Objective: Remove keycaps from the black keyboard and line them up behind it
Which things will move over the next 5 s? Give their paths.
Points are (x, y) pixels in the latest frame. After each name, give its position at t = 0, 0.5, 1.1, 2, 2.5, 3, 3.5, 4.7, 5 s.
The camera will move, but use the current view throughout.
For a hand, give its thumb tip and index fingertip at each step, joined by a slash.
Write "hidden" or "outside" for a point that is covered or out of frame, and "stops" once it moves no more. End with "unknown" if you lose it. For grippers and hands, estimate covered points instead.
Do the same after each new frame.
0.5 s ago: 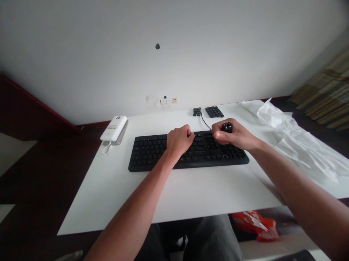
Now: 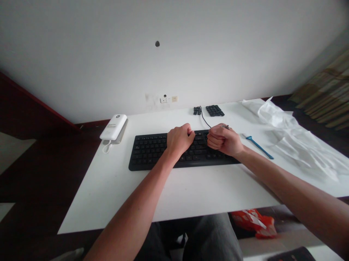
black keycap puller: (226, 128) (221, 133) (221, 131) (221, 132) (230, 124) (252, 111) (248, 111) (247, 108) (251, 109)
right hand: (210, 130)/(226, 138) (206, 140)/(223, 145) (207, 138)/(223, 142) (207, 139)/(224, 142) (215, 130)/(230, 135) (233, 108)/(245, 118) (231, 107)/(240, 119) (230, 110)/(239, 118) (233, 109)/(242, 118)

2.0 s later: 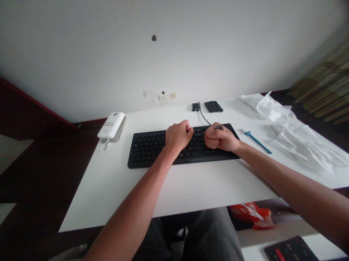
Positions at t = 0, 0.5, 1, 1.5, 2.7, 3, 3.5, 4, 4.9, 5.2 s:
black keycap puller: (219, 128) (228, 119) (250, 106) (246, 106) (245, 103) (249, 103) (250, 105) (249, 105) (245, 105) (242, 105)
left hand: (190, 129)/(187, 132) (190, 128)/(187, 132) (190, 128)/(188, 132) (190, 128)/(187, 132) (193, 129)/(189, 134) (193, 130)/(190, 134) (196, 132)/(194, 135) (210, 140)/(206, 139) (218, 146)/(217, 128) (232, 176)/(222, 152)
right hand: (206, 135)/(222, 138) (213, 126)/(228, 131) (231, 104)/(243, 113) (229, 102)/(238, 115) (228, 105)/(237, 113) (231, 105)/(240, 113) (232, 106)/(240, 115) (232, 105)/(239, 114) (232, 102)/(234, 115) (231, 101)/(223, 112)

